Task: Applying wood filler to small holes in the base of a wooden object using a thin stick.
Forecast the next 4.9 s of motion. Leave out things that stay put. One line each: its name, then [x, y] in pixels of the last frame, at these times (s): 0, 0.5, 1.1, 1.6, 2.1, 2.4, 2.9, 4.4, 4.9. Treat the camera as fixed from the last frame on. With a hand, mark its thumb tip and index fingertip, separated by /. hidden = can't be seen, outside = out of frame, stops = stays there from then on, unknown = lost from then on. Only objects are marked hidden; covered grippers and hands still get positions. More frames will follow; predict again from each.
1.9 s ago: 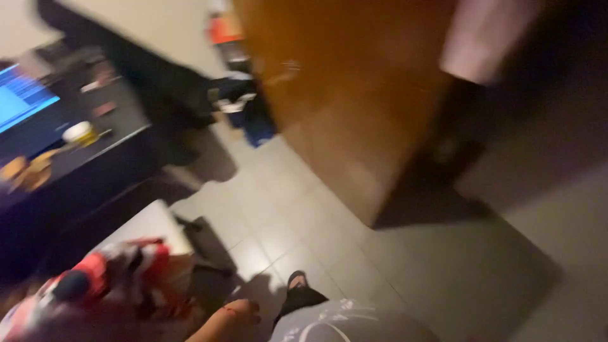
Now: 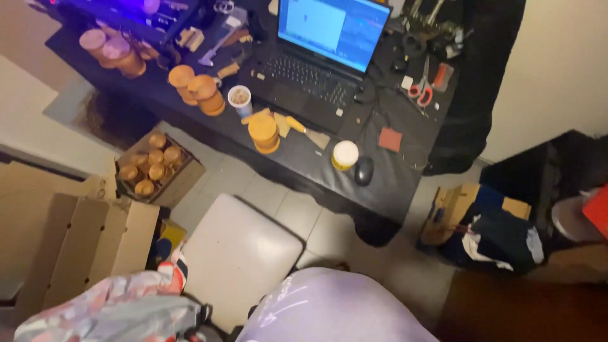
upside-down wooden cup with three holes in its base: [264, 133] [264, 133] [264, 133] [263, 136] [266, 141] [277, 141] [284, 145] [275, 127] [278, 129]
white plastic cup of brown wood filler: [240, 100] [240, 100] [240, 100] [240, 100] [240, 100] [240, 100] [240, 100] [230, 108] [224, 108]
right hand: [412, 318]/[413, 304] [438, 232]/[438, 227] [347, 194]/[342, 189] [302, 155]/[302, 146] [295, 147]/[303, 141] [299, 148]/[306, 141] [304, 133]/[309, 128] [268, 134]/[273, 122] [235, 130]/[233, 121]

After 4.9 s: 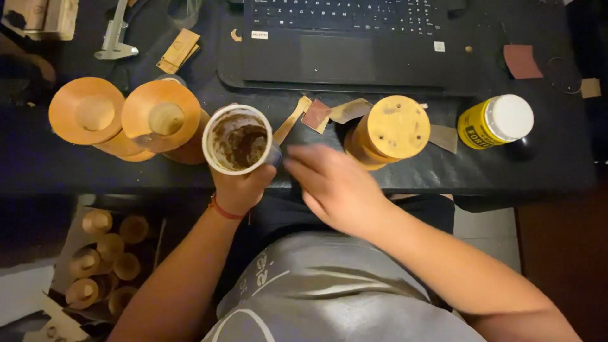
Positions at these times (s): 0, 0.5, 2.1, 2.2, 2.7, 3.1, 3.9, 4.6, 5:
upside-down wooden cup with three holes in its base: [389, 132] [389, 132] [389, 132] [389, 132] [384, 138] [379, 163] [376, 146] stops
white plastic cup of brown wood filler: [239, 141] [240, 145] hidden hidden [264, 137] [263, 143] [290, 144] [326, 212] [333, 263]
thin wooden stick with a cotton tip: [407, 105] [407, 105] [407, 105] [407, 105] [407, 105] [407, 105] [407, 115] [367, 231] hidden
right hand: [306, 181]/[287, 162] [328, 217]/[301, 189] [541, 8]/outside [530, 4]/outside [374, 164]/[383, 116] [374, 187]/[376, 153] [422, 112]/[420, 112] [389, 253]/[385, 242] [358, 267]/[358, 264]

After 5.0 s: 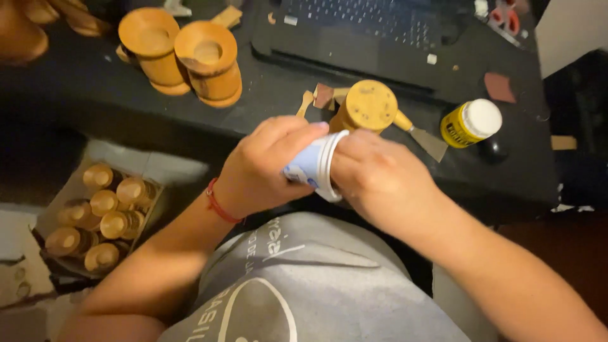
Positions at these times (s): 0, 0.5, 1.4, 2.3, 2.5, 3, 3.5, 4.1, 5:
white plastic cup of brown wood filler: [316, 165] [333, 169] [352, 187] [348, 149] [350, 140] [348, 129] [326, 143] [331, 156] [347, 165]
thin wooden stick with a cotton tip: hidden hidden hidden [394, 144] [394, 136] [369, 121] [359, 133] hidden hidden
left hand: [323, 170]/[321, 128] [329, 173]/[340, 139] [336, 189]/[358, 160] [341, 167]/[348, 120] [344, 154]/[347, 111] [350, 127]/[343, 93] [331, 137]/[323, 92] [335, 142]/[330, 115] [342, 149]/[362, 140]
right hand: [336, 172]/[336, 167] [356, 181]/[340, 177] [361, 194]/[363, 214] [416, 149]/[417, 136] [421, 139]/[421, 127] [399, 130]/[395, 120] [390, 144]/[380, 152] [372, 167]/[365, 162] [335, 172]/[339, 187]

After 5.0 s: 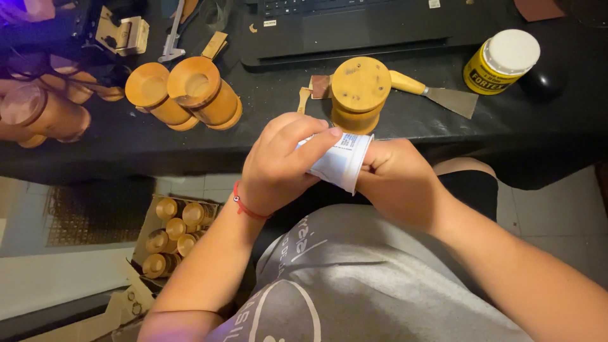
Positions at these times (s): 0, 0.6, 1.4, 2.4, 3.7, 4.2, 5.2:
white plastic cup of brown wood filler: [338, 160] [351, 166] [327, 130] [279, 73] [276, 67] stops
thin wooden stick with a cotton tip: hidden hidden [369, 127] [391, 75] [397, 94] stops
left hand: [331, 144]/[342, 132] [332, 148]/[354, 140] [328, 135]/[312, 103] [298, 91]/[267, 60] [370, 124]/[348, 64] [370, 121]/[346, 61] [370, 121]/[341, 60]
right hand: [329, 169]/[340, 183] [336, 164]/[341, 174] [389, 131]/[387, 125] [408, 76]/[414, 58] [409, 90]/[407, 92] [415, 87]/[406, 73] [416, 88]/[410, 85]

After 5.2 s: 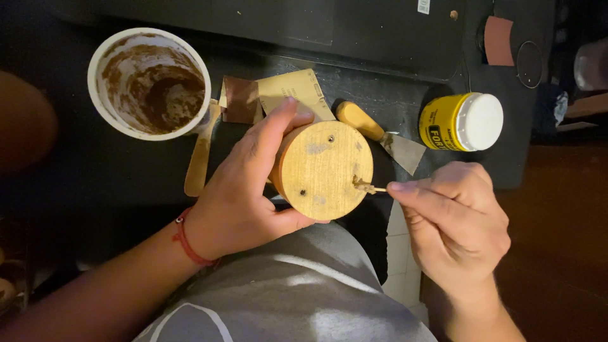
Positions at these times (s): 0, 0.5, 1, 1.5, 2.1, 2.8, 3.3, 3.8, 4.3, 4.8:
thin wooden stick with a cotton tip: [377, 189] [370, 179] [372, 188] [376, 195] [383, 202] [378, 194] [384, 199] [374, 192] [360, 189] [388, 194]
right hand: [401, 194]/[397, 190] [403, 179]/[390, 179] [405, 188]/[386, 187] [405, 202]/[391, 196] [413, 213]/[402, 208] [410, 205]/[397, 199] [418, 211]/[404, 196] [406, 198]/[400, 194] [393, 193]/[379, 189] [382, 194]/[380, 191]

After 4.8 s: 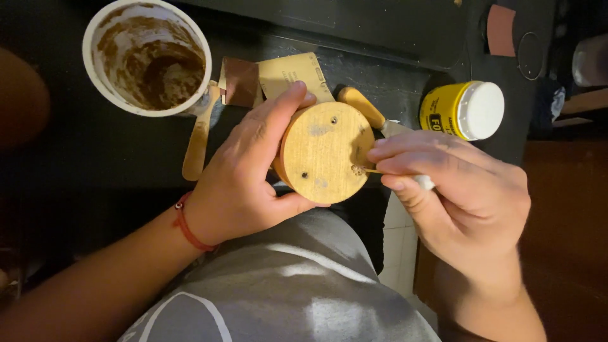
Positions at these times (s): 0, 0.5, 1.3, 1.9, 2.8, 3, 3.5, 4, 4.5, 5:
thin wooden stick with a cotton tip: [391, 175] [399, 184] [388, 187] [398, 185] [395, 191] [392, 188] [392, 189] [394, 184] stops
right hand: [386, 174]/[383, 173] [391, 179]/[390, 177] [380, 175]/[388, 187] [387, 176]/[390, 181] [387, 182]/[389, 189] [386, 179]/[386, 181] [385, 182]/[387, 185] [387, 177]/[390, 178] stops

